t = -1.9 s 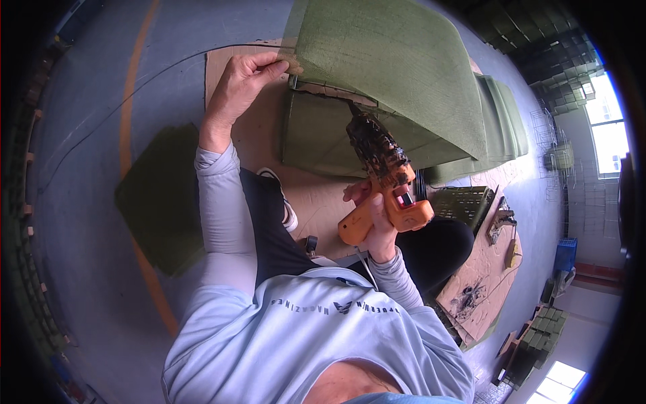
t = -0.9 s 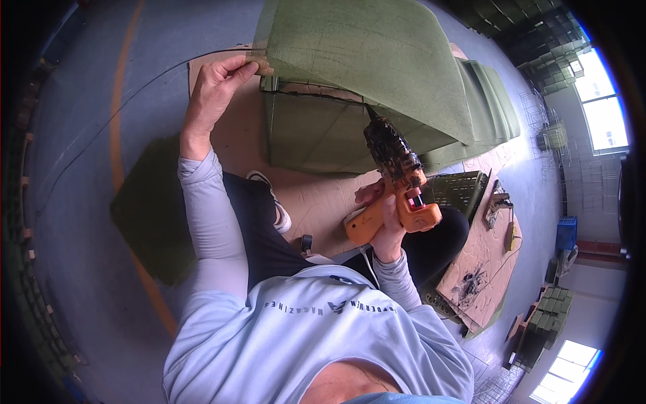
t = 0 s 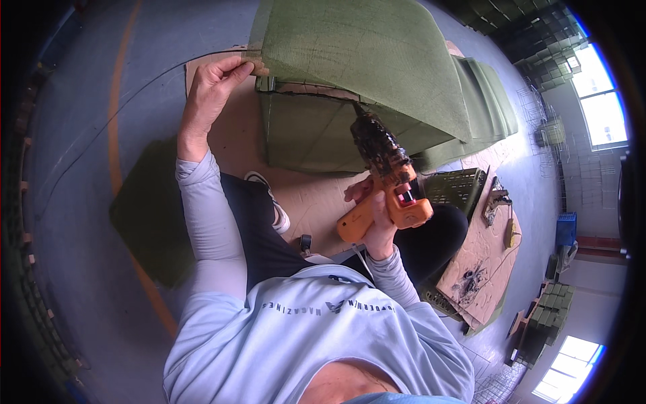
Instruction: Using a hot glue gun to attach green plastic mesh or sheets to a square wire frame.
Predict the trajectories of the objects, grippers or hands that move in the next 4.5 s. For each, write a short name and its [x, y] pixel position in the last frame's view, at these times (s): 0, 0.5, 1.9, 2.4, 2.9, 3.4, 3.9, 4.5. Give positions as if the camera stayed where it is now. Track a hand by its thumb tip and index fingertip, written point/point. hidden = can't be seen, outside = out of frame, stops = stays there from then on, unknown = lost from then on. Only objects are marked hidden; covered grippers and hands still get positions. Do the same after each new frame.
orange hot glue gun: [388, 174] [406, 182] [421, 183] [432, 188] [420, 185] [418, 183] [438, 186] [442, 191]
wire frame box covered in green mesh: [355, 81] [359, 82] [362, 84] [360, 88] [360, 89] [360, 89] [360, 89] [361, 97]
left hand: [250, 65]/[260, 66] [249, 62]/[262, 63] [248, 59]/[257, 61] [248, 57]/[257, 59] [248, 56]/[257, 59] [247, 56]/[256, 60] [246, 55]/[255, 59] [262, 73]/[269, 61]
right hand: [376, 193]/[370, 177] [393, 197]/[386, 183] [408, 195]/[404, 178] [423, 198]/[417, 185] [411, 197]/[402, 185] [408, 196]/[402, 184] [428, 197]/[422, 184] [437, 194]/[424, 186]

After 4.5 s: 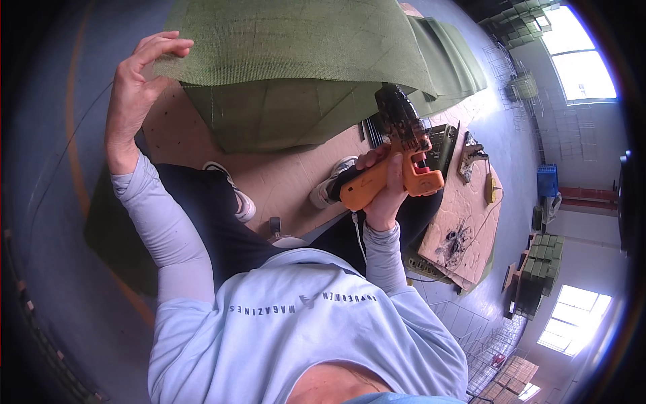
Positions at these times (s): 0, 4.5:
orange hot glue gun: [405, 149] [425, 152]
right hand: [399, 154]/[384, 147] [433, 150]/[416, 142]

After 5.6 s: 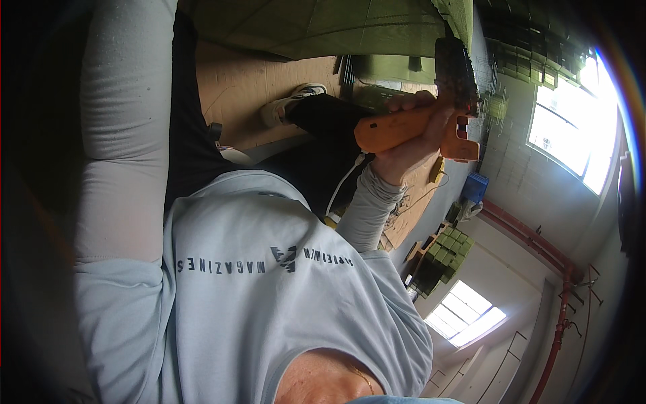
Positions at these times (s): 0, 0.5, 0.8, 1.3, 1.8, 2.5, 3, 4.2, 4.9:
orange hot glue gun: [444, 109] [443, 109] [477, 195] [419, 181] [421, 156] [454, 116] [440, 92] [465, 81] [455, 74]
right hand: [450, 112]/[440, 92] [451, 120]/[437, 95] [482, 216]/[479, 183] [426, 184]/[423, 178] [425, 161]/[422, 155] [465, 126]/[465, 111] [448, 101]/[445, 87] [483, 93]/[472, 68] [475, 87]/[464, 62]

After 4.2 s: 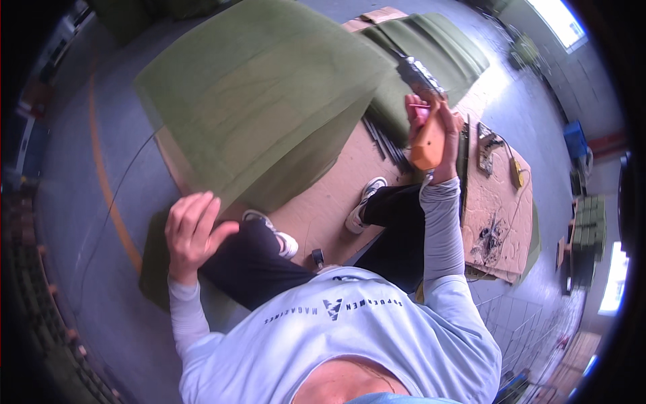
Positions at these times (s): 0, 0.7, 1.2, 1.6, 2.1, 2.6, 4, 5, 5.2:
orange hot glue gun: [428, 113] [418, 114] [419, 118] [397, 137] [369, 166] [338, 196] [296, 237] [374, 162] [394, 140]
wire frame box covered in green mesh: [264, 106] [256, 107] [258, 104] [261, 108] [264, 116] [259, 119] [256, 125] [264, 121] [264, 113]
left hand: [236, 224]/[216, 198] [214, 211]/[218, 204] [214, 211]/[217, 207] [213, 211]/[216, 207] [213, 213]/[216, 206] [214, 213]/[216, 204] [218, 213]/[218, 204] [215, 208]/[217, 203] [216, 207]/[217, 204]
right hand: [447, 105]/[423, 95] [442, 105]/[416, 96] [437, 109]/[414, 99] [421, 129]/[396, 122] [394, 155]/[372, 149] [363, 178]/[340, 176] [321, 214]/[301, 220] [397, 153]/[376, 141] [412, 133]/[395, 119]

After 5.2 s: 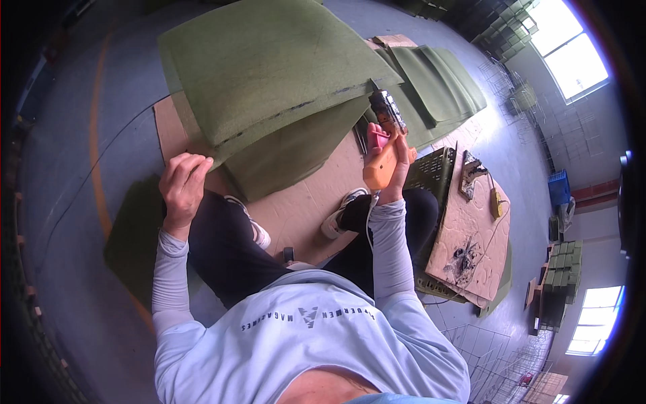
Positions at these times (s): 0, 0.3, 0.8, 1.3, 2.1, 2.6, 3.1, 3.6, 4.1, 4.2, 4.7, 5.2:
orange hot glue gun: [387, 136] [408, 123] [421, 131] [416, 136] [441, 129] [473, 198] [474, 191] stops
wire frame box covered in green mesh: [275, 89] [275, 84] [276, 70] [271, 83] [246, 102] [244, 108] [242, 123] [262, 96] [312, 65] [312, 65] [314, 59] [315, 53]
left hand: [206, 165]/[209, 159] [205, 165]/[208, 159] [161, 97]/[168, 84] [213, 28]/[197, 23] [168, 40]/[156, 50] [142, 64]/[128, 79] [147, 71]/[133, 93] [156, 66]/[161, 83] [280, 56]/[270, 25] [352, 94]/[346, 54] [380, 120]/[368, 81] [352, 164]/[343, 109]
right hand: [404, 137]/[389, 124] [420, 121]/[407, 111] [425, 140]/[414, 124] [415, 153]/[406, 136] [447, 136]/[437, 118] [478, 196]/[475, 194] [446, 175]/[454, 165] [289, 176]/[334, 133] [431, 91]/[428, 75] [408, 70]/[405, 56] [389, 66]/[386, 54] [387, 54]/[394, 44]

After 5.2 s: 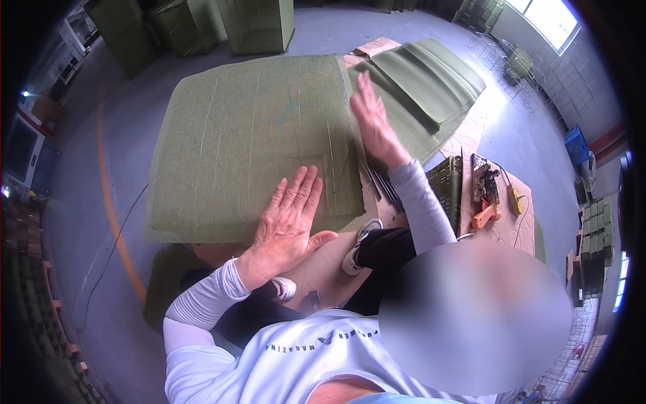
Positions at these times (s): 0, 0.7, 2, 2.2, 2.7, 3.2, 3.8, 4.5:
wire frame box covered in green mesh: [257, 151] [251, 144] [258, 191] [258, 191] [241, 168] [244, 162] [263, 172] [273, 155]
left hand: [337, 237]/[317, 179] [338, 236]/[315, 179] [333, 222]/[310, 171] [334, 221]/[312, 170] [338, 229]/[308, 170] [158, 182]/[154, 178] [199, 217]/[174, 181] [201, 228]/[181, 198]
right hand: [351, 96]/[360, 76] [316, 46]/[332, 38] [339, 180]/[354, 143] [353, 155]/[368, 115] [327, 120]/[346, 100] [362, 168]/[367, 148] [357, 163]/[369, 125] [484, 210]/[483, 217]

